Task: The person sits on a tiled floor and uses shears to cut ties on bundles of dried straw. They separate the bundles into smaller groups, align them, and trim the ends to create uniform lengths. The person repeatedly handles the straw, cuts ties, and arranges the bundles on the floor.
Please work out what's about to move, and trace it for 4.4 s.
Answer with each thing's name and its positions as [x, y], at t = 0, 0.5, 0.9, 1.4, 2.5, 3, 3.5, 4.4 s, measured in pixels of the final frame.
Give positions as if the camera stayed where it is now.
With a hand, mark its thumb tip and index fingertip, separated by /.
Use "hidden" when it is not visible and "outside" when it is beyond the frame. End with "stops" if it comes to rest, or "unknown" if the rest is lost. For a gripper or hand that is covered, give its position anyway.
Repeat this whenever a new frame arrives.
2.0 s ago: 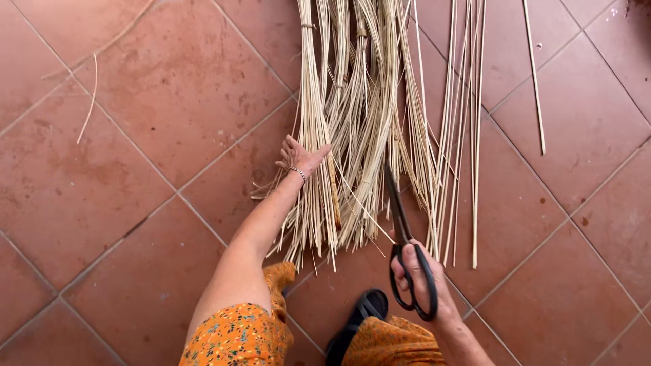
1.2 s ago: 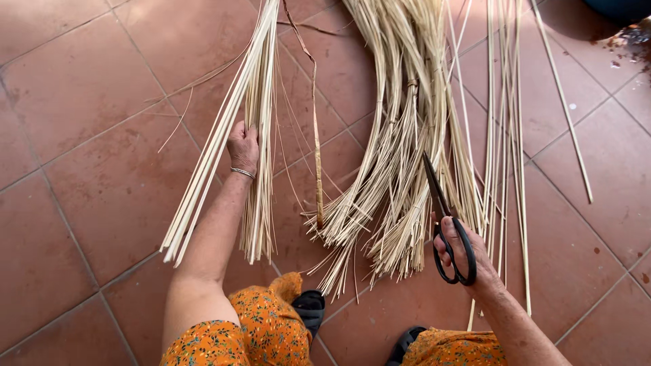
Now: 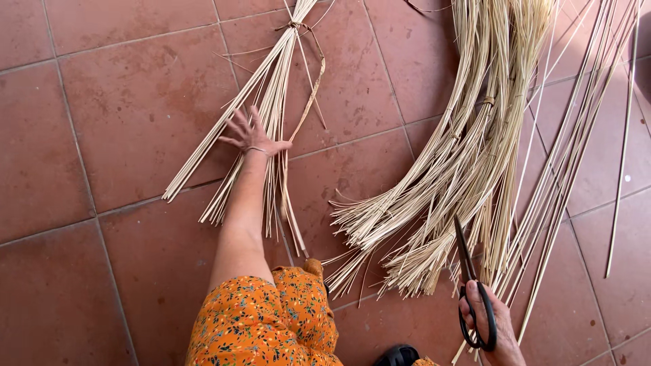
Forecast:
black-handled shears: [471, 287] [420, 221] [404, 224] [418, 240] stops
bundle of pale straw: [271, 86] [282, 90] [286, 74] [343, 77] [388, 78] [427, 89] [386, 78] [440, 155]
long brown tie strip: [305, 112] [305, 121] [302, 114] [370, 77] hidden [455, 119] [529, 77] [493, 146]
left hand: [288, 147]/[249, 106] [276, 152]/[253, 129] [267, 145]/[267, 141] [311, 166]/[307, 163] [361, 146]/[351, 144] [364, 157]/[359, 142] [365, 143]/[357, 130] [290, 218]/[288, 213]
right hand: [470, 285]/[459, 290] [418, 240]/[430, 222] [406, 218]/[415, 219] [391, 138]/[414, 119] [411, 141]/[422, 109] [498, 32]/[502, 15] unknown

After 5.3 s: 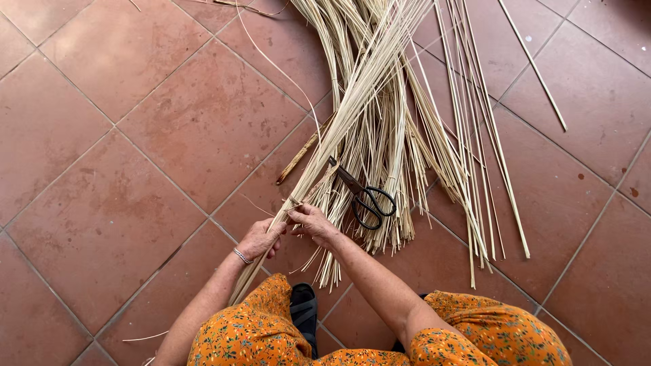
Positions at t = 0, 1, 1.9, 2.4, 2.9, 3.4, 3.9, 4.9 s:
bundle of pale straw: [331, 142] [303, 163] [316, 167] [312, 183] [322, 150] [325, 133] [324, 136] [306, 168]
long brown tie strip: [317, 163] [318, 154] [326, 156] [322, 153] [323, 151] [327, 149] [326, 149] [307, 152]
left hand: [284, 223]/[287, 230] [284, 210]/[293, 222] [290, 223]/[290, 219] [293, 218]/[292, 215] [292, 218]/[291, 214] [291, 215]/[290, 220] [287, 211]/[289, 217] [293, 217]/[296, 220]
right hand: [289, 213]/[286, 210] [304, 187]/[301, 182] [298, 221]/[295, 220] [301, 218]/[299, 214] [302, 216]/[300, 216] [295, 223]/[299, 221] [294, 217]/[295, 216] [300, 188]/[299, 184]

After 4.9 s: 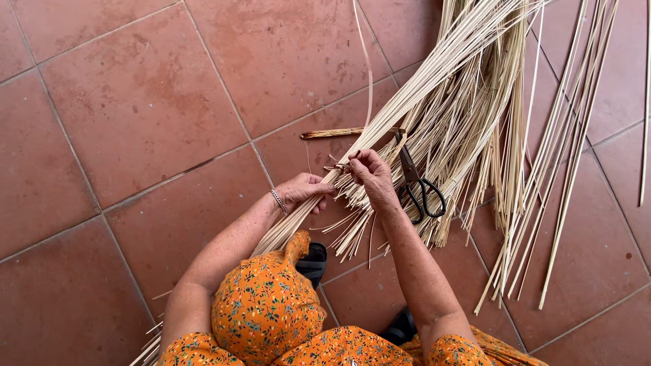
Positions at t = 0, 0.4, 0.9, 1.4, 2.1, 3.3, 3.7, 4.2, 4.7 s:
bundle of pale straw: [366, 140] [353, 140] [361, 138] [364, 135] [363, 139] [355, 119] [373, 146] [398, 142] [397, 155]
long brown tie strip: [392, 130] [403, 132] [407, 132] [407, 133] [410, 134] [474, 152] stops
left hand: [332, 183]/[332, 186] [328, 174]/[325, 177] [330, 169]/[334, 174] [339, 178]/[337, 177] [331, 167]/[331, 173] [307, 177]/[306, 181] [309, 210]/[307, 201] [311, 224]/[309, 210] [314, 226]/[316, 215]
right hand: [354, 159]/[354, 154] [357, 170]/[357, 170] [345, 167]/[348, 164] [353, 168]/[352, 169] [344, 172]/[353, 166] [351, 148]/[363, 140] [387, 99]/[406, 88] [394, 81]/[404, 74] [404, 100]/[402, 89]

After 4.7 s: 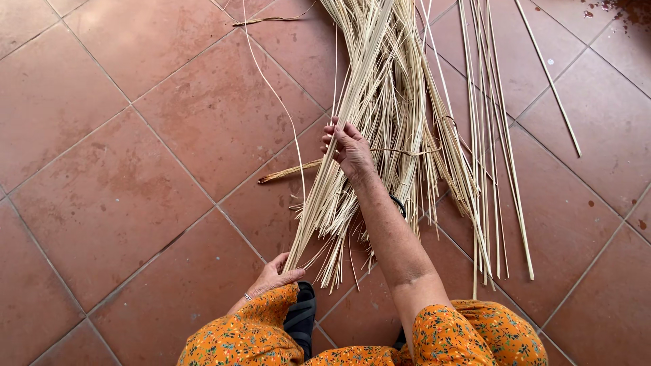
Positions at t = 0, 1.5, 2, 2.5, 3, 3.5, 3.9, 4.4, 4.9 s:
bundle of pale straw: [328, 173] [312, 182] [281, 159] [155, 171] [155, 186] stops
small bunch of thick straws: hidden [379, 168] [419, 146] [468, 186] [413, 177] [380, 112] [410, 136] [523, 151] [513, 160]
left hand: [297, 263]/[297, 253] [291, 256]/[292, 262] [257, 227]/[259, 239] [164, 196]/[160, 206] [296, 246]/[304, 234] [316, 222]/[314, 238] [398, 202]/[400, 206] [379, 226]/[379, 227] [414, 195]/[433, 183]
right hand: [337, 129]/[334, 121] [373, 166]/[386, 158] [420, 143]/[413, 139] [572, 79]/[553, 73] [483, 108]/[468, 106] [500, 36]/[476, 34] [389, 178]/[385, 185] [514, 177]/[511, 181] [508, 203]/[516, 200]

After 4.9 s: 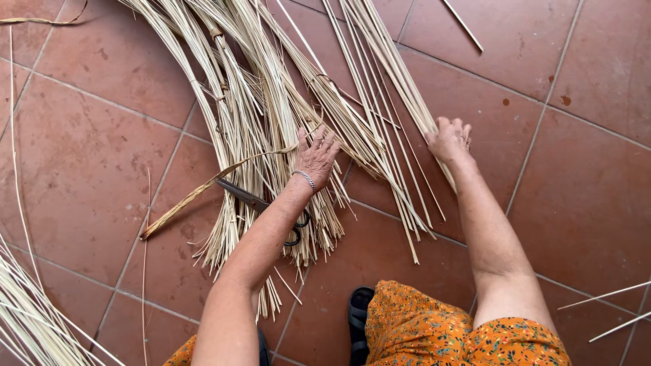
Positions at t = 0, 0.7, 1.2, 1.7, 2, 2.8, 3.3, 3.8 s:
long brown tie strip: [234, 167] [234, 167] [234, 167] [234, 167] [234, 167] [234, 167] [267, 258] [276, 232]
single long straw: hidden [375, 192] [345, 234] [345, 234] [322, 195] [337, 127] [337, 147] [415, 114]
single long straw: hidden hidden hidden hidden hidden [239, 63] [318, 159] [408, 115]
left hand: [327, 160]/[340, 138] [288, 187]/[288, 159] [258, 190]/[268, 173] [256, 151]/[233, 117] [229, 126]/[218, 119] [237, 85]/[235, 90] [298, 69]/[297, 77] [331, 228]/[326, 208]
right hand: [421, 126]/[428, 120] [390, 113]/[389, 116] [353, 133]/[361, 113] [336, 123]/[339, 118] [272, 135]/[279, 125] [315, 106]/[315, 109] [318, 129]/[311, 130] [408, 86]/[401, 86]

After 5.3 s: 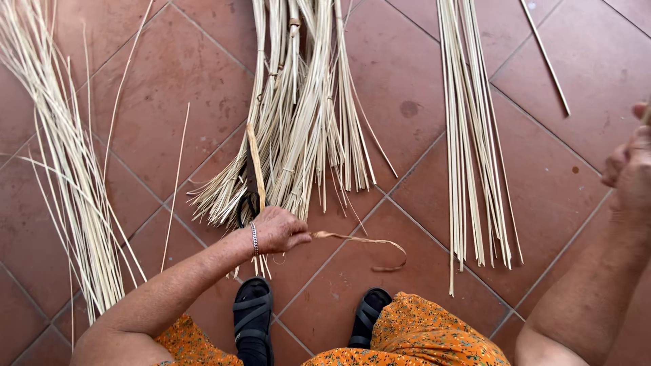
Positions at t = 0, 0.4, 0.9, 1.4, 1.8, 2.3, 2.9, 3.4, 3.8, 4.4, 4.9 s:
black-handled shears: [251, 191] [251, 191] [251, 191] [251, 191] [251, 191] [259, 182] [263, 178] [224, 259] [202, 237] [236, 231] [215, 256]
long brown tie strip: [295, 234] [257, 186] [368, 114] [311, 68] [238, 128] [233, 219] [245, 223] [187, 211] [207, 212] [200, 202] [200, 202]
short brown tie piece: hidden hidden hidden hidden hidden hidden hidden hidden hidden [145, 201] [197, 210]
left hand: [310, 241]/[300, 236] [304, 196]/[311, 193] [296, 190]/[299, 166] [257, 202]/[247, 146] [211, 196]/[221, 202] [175, 233]/[182, 224] [173, 237]/[175, 234] [147, 214]/[141, 209] [173, 221]/[165, 220] [148, 209]/[141, 205] [209, 205]/[199, 200]
right hand: [619, 134]/[608, 120] [496, 152]/[500, 142] [427, 131]/[417, 135] [361, 92]/[357, 96] [296, 105]/[293, 105] [273, 202]/[275, 188] [281, 188]/[289, 172] [237, 255]/[241, 253] [206, 238]/[217, 228] [249, 241]/[245, 219] [201, 225]/[195, 213]

